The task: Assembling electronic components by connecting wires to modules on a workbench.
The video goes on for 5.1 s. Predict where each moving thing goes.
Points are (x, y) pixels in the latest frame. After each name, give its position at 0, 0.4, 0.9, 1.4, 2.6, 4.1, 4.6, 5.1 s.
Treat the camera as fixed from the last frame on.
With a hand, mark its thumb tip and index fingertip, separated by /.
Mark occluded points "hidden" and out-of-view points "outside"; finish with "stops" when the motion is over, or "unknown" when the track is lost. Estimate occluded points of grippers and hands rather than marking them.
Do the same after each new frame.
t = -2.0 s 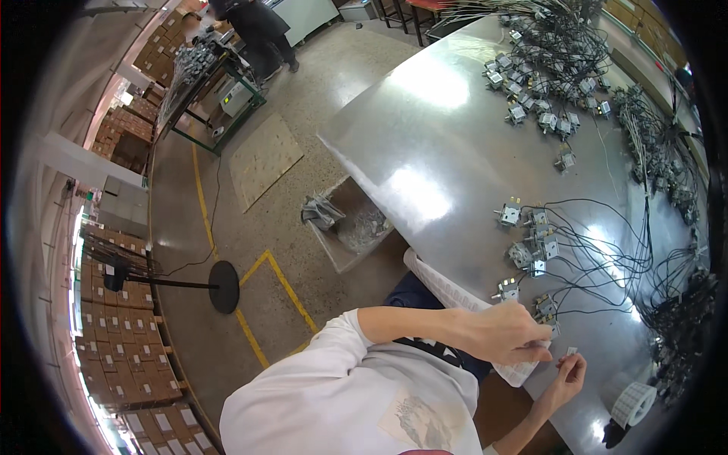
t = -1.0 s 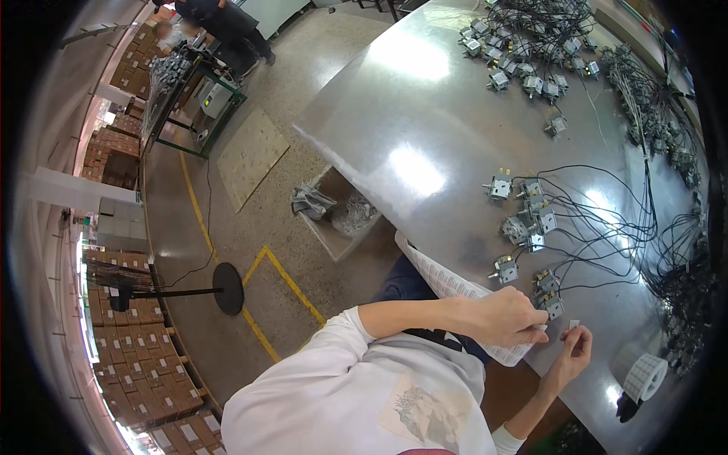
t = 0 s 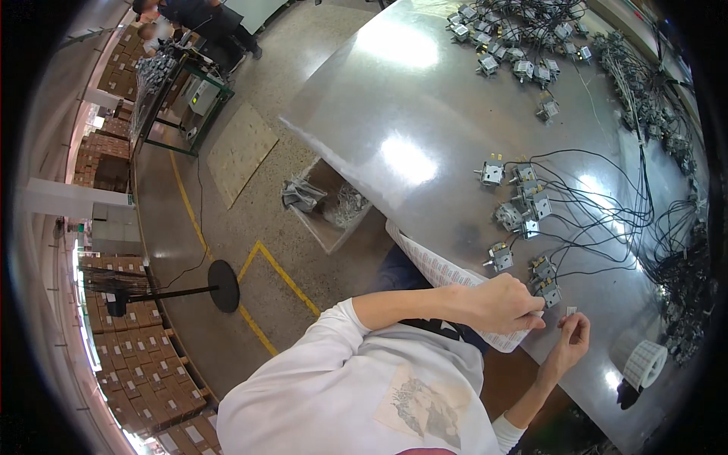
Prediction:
white sheet of printed labels: (446, 275) (448, 276) (439, 277) (436, 283) (444, 284) (483, 287) (490, 278) (490, 278)
small white label sticker: (571, 311) (574, 308) (553, 309) (551, 299) (549, 290) hidden hidden hidden
left hand: (537, 329)/(520, 314) (542, 325)/(525, 311) (516, 326)/(513, 313) (511, 321)/(511, 306) (512, 317)/(519, 302) (492, 279)/(498, 267) (502, 272)/(504, 262) (504, 257)/(507, 253)
right hand: (573, 315)/(568, 318) (576, 312)/(570, 315) (559, 314)/(555, 316) (549, 302)/(550, 302) (552, 294)/(555, 299) (484, 296)/(489, 290) (507, 291)/(513, 288) (509, 278)/(548, 264)

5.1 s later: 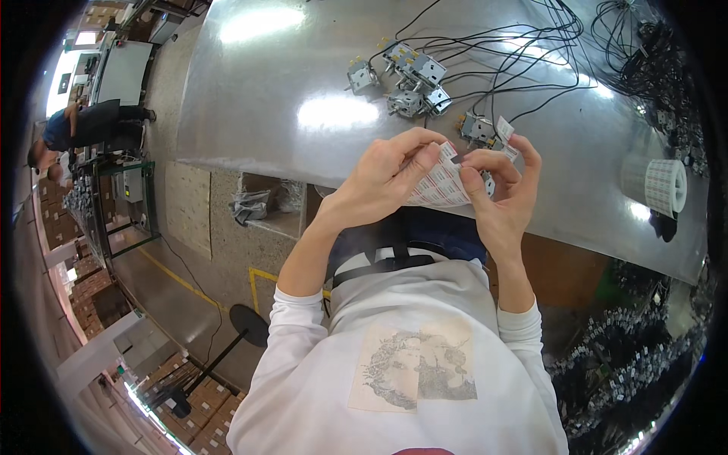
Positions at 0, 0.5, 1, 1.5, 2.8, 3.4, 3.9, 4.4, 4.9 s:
white sheet of printed labels: (440, 182) (455, 206) (374, 212) (363, 216) (387, 199) (386, 198) (391, 198) (360, 215) (361, 214)
small white label sticker: (504, 129) (539, 127) (570, 161) (539, 156) (536, 58) (521, 64) (510, 82) (454, 150) (444, 145)
left hand: (438, 152)/(444, 144) (462, 172)/(447, 175) (471, 231)/(469, 215) (465, 233)/(454, 219) (497, 182)/(487, 169) (490, 179)/(486, 159) (501, 176)/(492, 150) (435, 202)/(423, 197) (440, 204)/(430, 188)
right hand: (462, 170)/(501, 131) (480, 175)/(531, 131) (518, 195)/(567, 167) (488, 194)/(536, 160) (507, 124)/(533, 68) (503, 125)/(527, 69) (502, 124)/(514, 81) (458, 156)/(468, 153) (454, 152)/(463, 149)

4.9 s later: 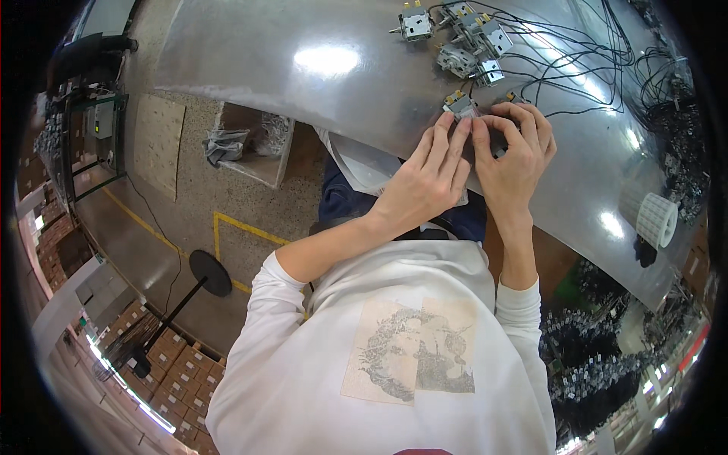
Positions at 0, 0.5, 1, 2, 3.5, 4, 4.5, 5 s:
white sheet of printed labels: (364, 166) (366, 162) (366, 159) (354, 155) (361, 158) (351, 153) (464, 159) (458, 147)
metal module with black wire: (456, 60) (456, 60) (456, 60) (456, 60) (507, 132) (496, 141) hidden hidden
left hand: (449, 171)/(443, 153) (457, 162)/(448, 146) (466, 175)/(456, 166) (453, 142)/(438, 139) (478, 183)/(478, 172) (468, 173)/(472, 162) (461, 141)/(451, 137) (477, 106)/(463, 102)
right hand: (478, 123)/(486, 123) (507, 105)/(519, 107) (511, 33)/(512, 39) (501, 33)/(508, 23) (499, 136)/(506, 120) (494, 152)/(500, 131) (487, 162)/(482, 137) (462, 161)/(482, 132)

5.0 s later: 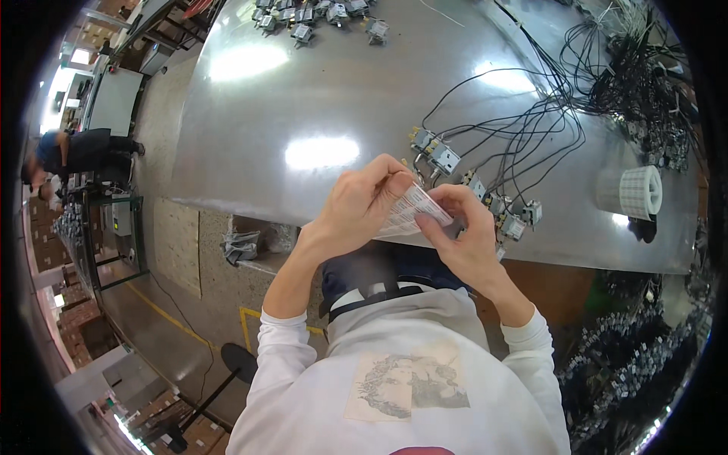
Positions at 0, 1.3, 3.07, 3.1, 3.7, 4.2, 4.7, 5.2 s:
white sheet of printed labels: (409, 212) (405, 210) (378, 236) (378, 237) (381, 239) (381, 241) (382, 238) (373, 240)
left hand: (409, 177)/(403, 176) (409, 192)/(405, 179) (464, 229)/(457, 218) (466, 228)/(458, 218) (464, 226)/(457, 219) (466, 226)/(461, 215) (468, 222)/(469, 200) (463, 209)/(449, 204)
right hand: (420, 222)/(429, 193) (430, 203)/(440, 186) (486, 186)/(524, 154) (485, 186)/(522, 153) (483, 185)/(519, 150) (481, 185)/(524, 148) (478, 176)/(535, 132) (464, 154)/(508, 120)

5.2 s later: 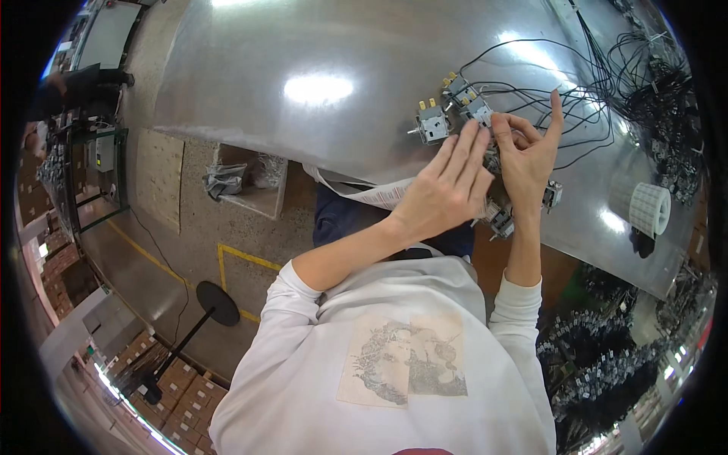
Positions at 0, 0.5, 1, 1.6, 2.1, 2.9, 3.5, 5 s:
white sheet of printed labels: (375, 193) (377, 186) (377, 184) (359, 196) (358, 196) (360, 194) (357, 189) (355, 189)
left hand: (483, 177)/(469, 168) (474, 169)/(465, 156) (476, 168)/(467, 151) (446, 210)/(439, 201) (452, 214)/(443, 204) (461, 210)/(459, 188) (457, 209)/(461, 190) (448, 212)/(455, 196)
right hand: (496, 117)/(547, 95) (490, 116)/(545, 91) (515, 126)/(547, 103) (491, 167)/(497, 163) (489, 173)/(494, 170) (486, 170)/(494, 172) (459, 136)/(463, 129) (449, 118)/(457, 118)

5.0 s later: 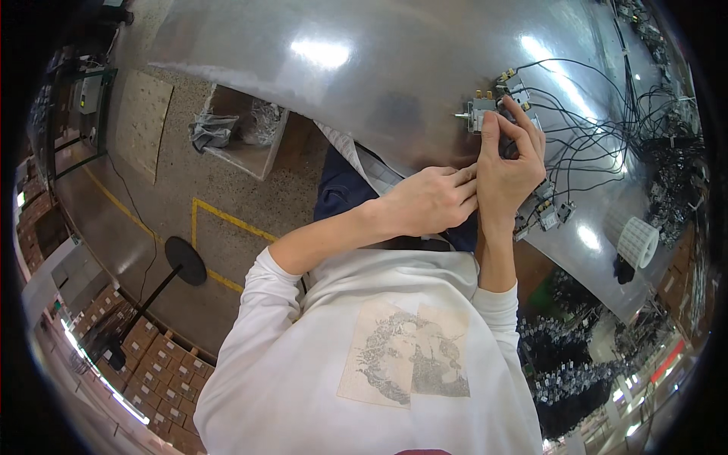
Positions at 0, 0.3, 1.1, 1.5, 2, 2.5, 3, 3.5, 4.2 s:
white sheet of printed labels: (366, 165) (364, 163) (362, 156) (362, 156) (443, 167) (449, 148) (435, 138) (429, 130) (449, 173)
metal module with black wire: (482, 113) (481, 109) (489, 117) (499, 119) (541, 141) (541, 141) hidden hidden hidden
left hand: (461, 207)/(470, 192) (460, 206)/(471, 192) (470, 202)/(477, 190) (461, 203)/(463, 190) (442, 148)/(439, 142) (469, 106)/(450, 105) (448, 110)/(435, 98) (437, 96)/(419, 87) (465, 160)/(452, 141)
right hand: (488, 116)/(495, 117) (489, 114)/(495, 117) (501, 117)/(516, 118) (477, 119)/(508, 91) (514, 236)/(522, 208) (467, 166)/(486, 141) (488, 143)/(498, 128) (492, 141)/(503, 135) (488, 84)/(526, 36)

